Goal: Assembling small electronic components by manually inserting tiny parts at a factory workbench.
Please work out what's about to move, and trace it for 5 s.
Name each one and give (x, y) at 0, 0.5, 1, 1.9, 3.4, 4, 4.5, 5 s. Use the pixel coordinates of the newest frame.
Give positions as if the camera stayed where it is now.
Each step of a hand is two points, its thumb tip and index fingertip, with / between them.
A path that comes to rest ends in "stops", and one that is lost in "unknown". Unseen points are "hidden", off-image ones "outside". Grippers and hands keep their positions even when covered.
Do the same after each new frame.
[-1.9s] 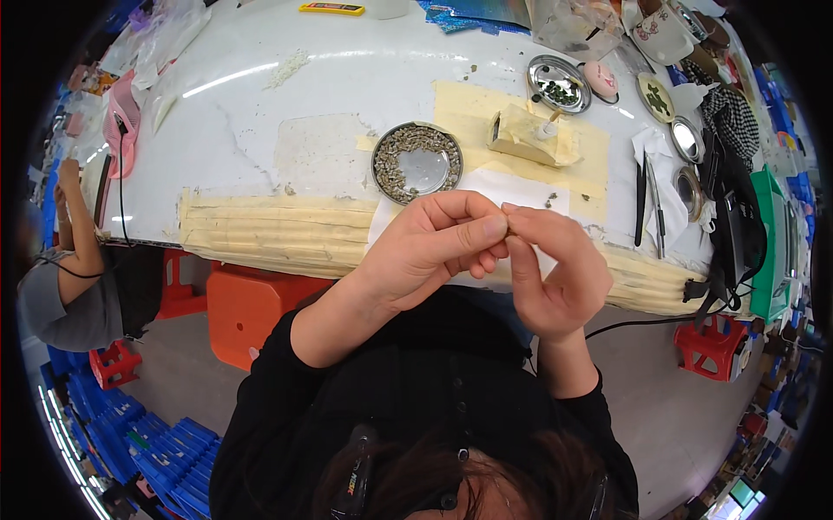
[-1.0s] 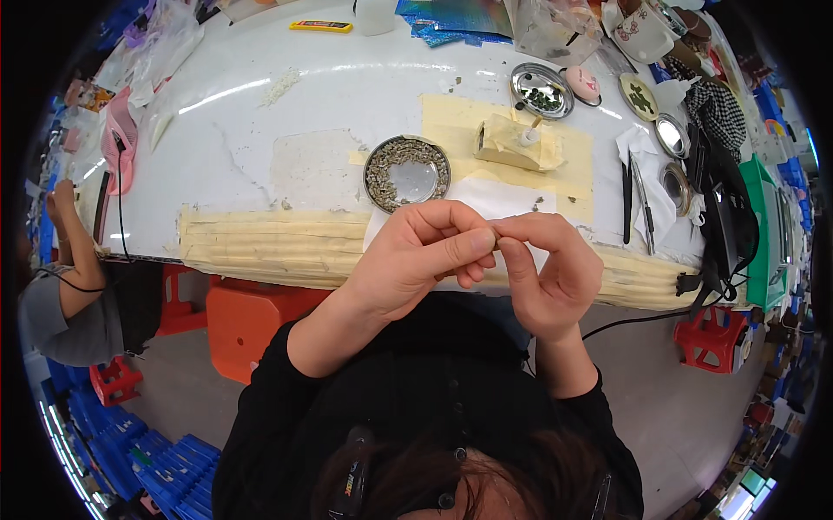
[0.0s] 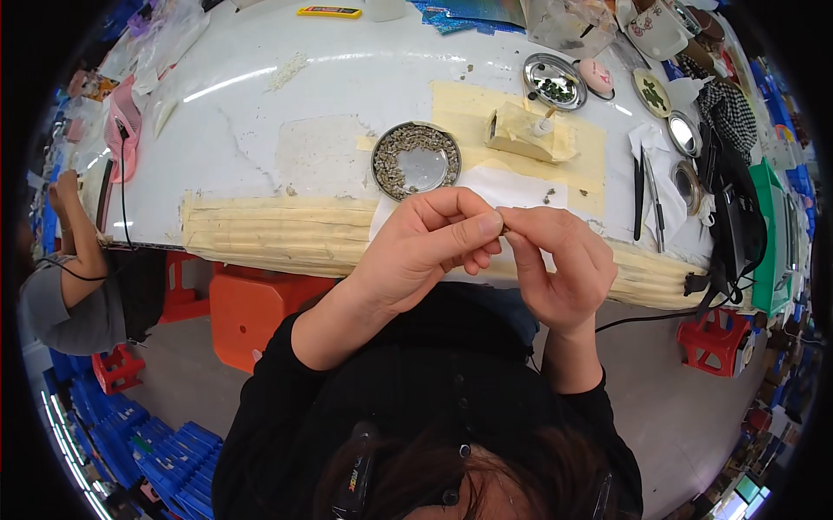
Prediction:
tiny metal component: (504, 227) (502, 220) (509, 224) (518, 221) (527, 263) (557, 224) (541, 212) hidden
left hand: (484, 217)/(492, 228) (481, 212)/(491, 222) (489, 215)/(498, 224) (505, 230)/(507, 215) (511, 262)/(517, 248) (543, 216)/(546, 223) (528, 215)/(525, 214) (522, 197)/(528, 187)
right hand: (506, 227)/(512, 214) (501, 235)/(512, 217) (508, 237)/(522, 224) (523, 240)/(519, 222) (531, 262)/(531, 252) (546, 233)/(563, 214) (564, 218)/(573, 207) (550, 207)/(553, 199)

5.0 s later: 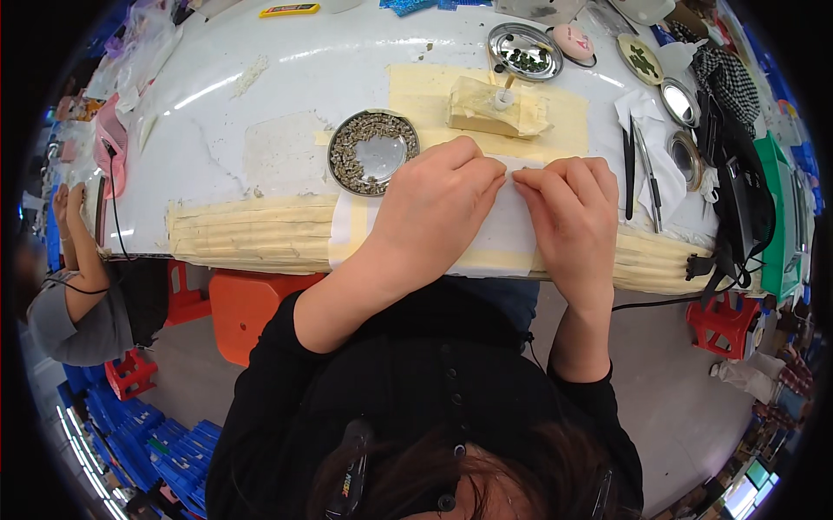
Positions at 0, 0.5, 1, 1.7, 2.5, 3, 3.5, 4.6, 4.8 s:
tiny metal component: (518, 183) (518, 188) (515, 190) (501, 207) (528, 184) (525, 187) (525, 187) hidden hidden
left hand: (493, 178)/(499, 167) (495, 197)/(509, 172) (487, 206)/(496, 181) (478, 215)/(493, 193) (387, 166)/(386, 158) (398, 167)/(398, 158) (377, 159)/(371, 154) (433, 179)/(452, 153) (442, 189)/(444, 125)
right hand: (528, 187)/(529, 178) (527, 197)/(527, 176) (512, 205)/(527, 170) (500, 218)/(522, 194) (540, 190)/(541, 178) (599, 184)/(603, 172) (621, 185)/(623, 174) (479, 193)/(482, 178) (473, 194)/(475, 176)

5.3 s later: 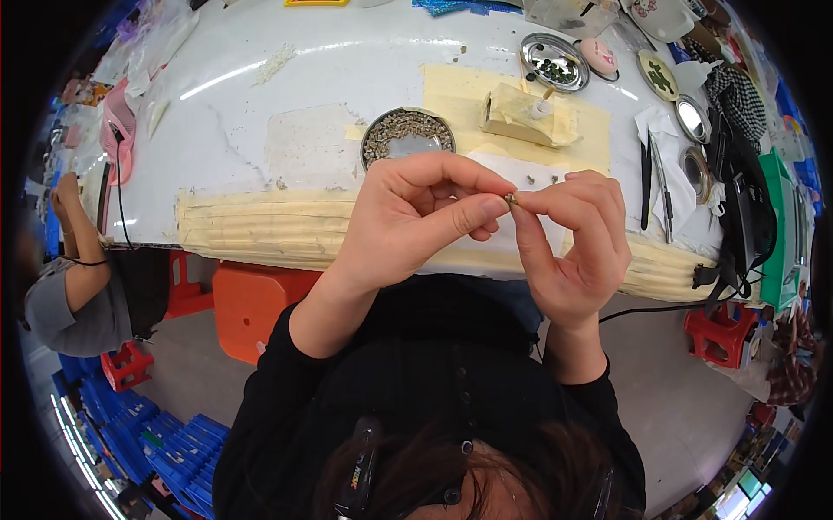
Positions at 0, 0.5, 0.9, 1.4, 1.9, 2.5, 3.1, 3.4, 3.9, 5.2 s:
tiny metal component: (510, 199) (511, 200) (520, 216) (522, 222) (521, 213) (535, 232) (537, 247) (527, 235) (527, 230) (556, 230)
left hand: (492, 207)/(497, 181) (494, 204)/(499, 191) (500, 217)/(505, 210) (506, 224)/(510, 217) (506, 214)/(510, 208) (514, 232)/(521, 226) (521, 245)/(522, 244) (518, 248)/(518, 239) (508, 223)/(519, 228) (515, 229)/(529, 221)
right hand: (514, 206)/(525, 199) (512, 210)/(521, 199) (518, 215)/(529, 203) (522, 217)/(527, 206) (519, 222)/(531, 209) (524, 241)/(541, 215) (524, 245)/(542, 232) (526, 231)/(538, 225) (518, 234)/(526, 212) (549, 235)/(564, 231)

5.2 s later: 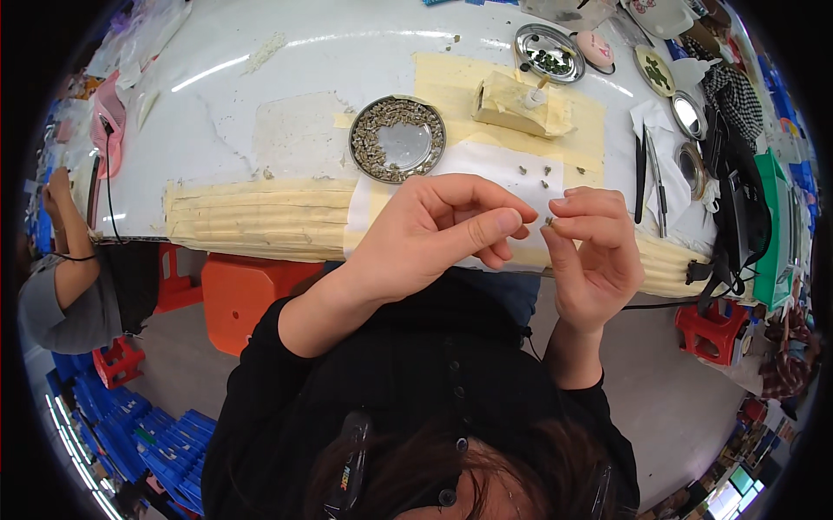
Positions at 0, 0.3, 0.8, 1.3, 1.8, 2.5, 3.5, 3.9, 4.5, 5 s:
tiny metal component: (549, 221) (528, 223) (515, 243) (543, 210) (563, 186) (563, 182) (563, 182) hidden hidden hidden
tiny metal component: hidden hidden hidden hidden hidden hidden hidden (465, 165) (506, 183) (509, 190)
left hand: (507, 220)/(521, 212) (508, 222)/(519, 216) (504, 247)/(502, 239) (501, 283)/(500, 275) (408, 173)/(414, 159) (389, 151)/(386, 147) (391, 147)/(389, 142) (443, 164)/(438, 155) (484, 174)/(487, 172) (488, 194)/(496, 181)
right hand: (542, 226)/(557, 222) (523, 231)/(537, 227) (516, 248)/(521, 234) (510, 278)/(516, 265) (569, 192)/(574, 189) (585, 186)/(584, 178) (583, 187)/(583, 177) (540, 200)/(542, 188) (498, 193)/(511, 186) (507, 193)/(519, 188)

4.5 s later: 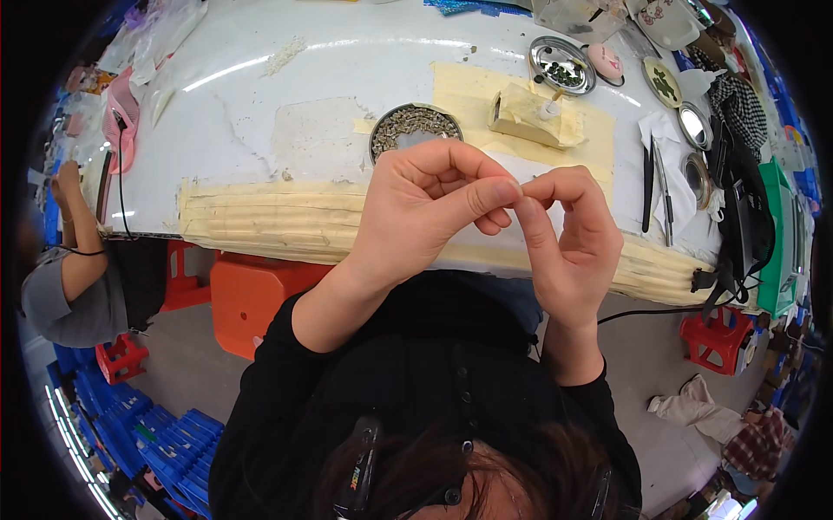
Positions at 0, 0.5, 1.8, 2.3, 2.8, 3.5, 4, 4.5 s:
left hand: (501, 183)/(503, 181) (504, 202)/(511, 189) (508, 195)/(510, 176) (511, 204)/(517, 187) (510, 201)/(512, 183) (510, 205)/(512, 188) (510, 205)/(512, 187) (510, 208)/(519, 189)
right hand: (513, 201)/(525, 194) (522, 201)/(534, 196) (527, 215)/(529, 187) (542, 209)/(524, 193) (544, 212)/(537, 193) (536, 214)/(523, 193) (541, 213)/(530, 192) (543, 210)/(528, 196)

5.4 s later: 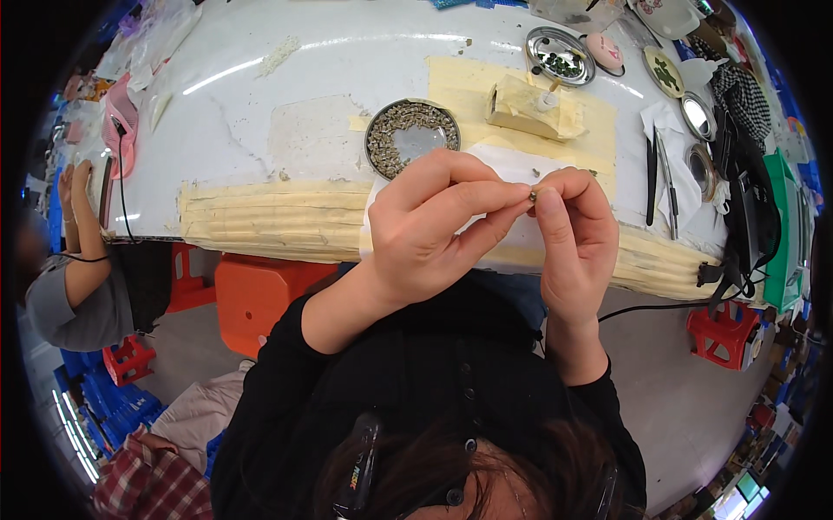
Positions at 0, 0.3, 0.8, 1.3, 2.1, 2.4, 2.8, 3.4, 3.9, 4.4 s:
right hand: (541, 200)/(537, 196) (541, 199)/(535, 197) (544, 202)/(534, 204) (538, 201)/(537, 201) (525, 207)/(541, 198) (525, 206)/(542, 200) (526, 200)/(547, 192) (536, 203)/(537, 182) stops

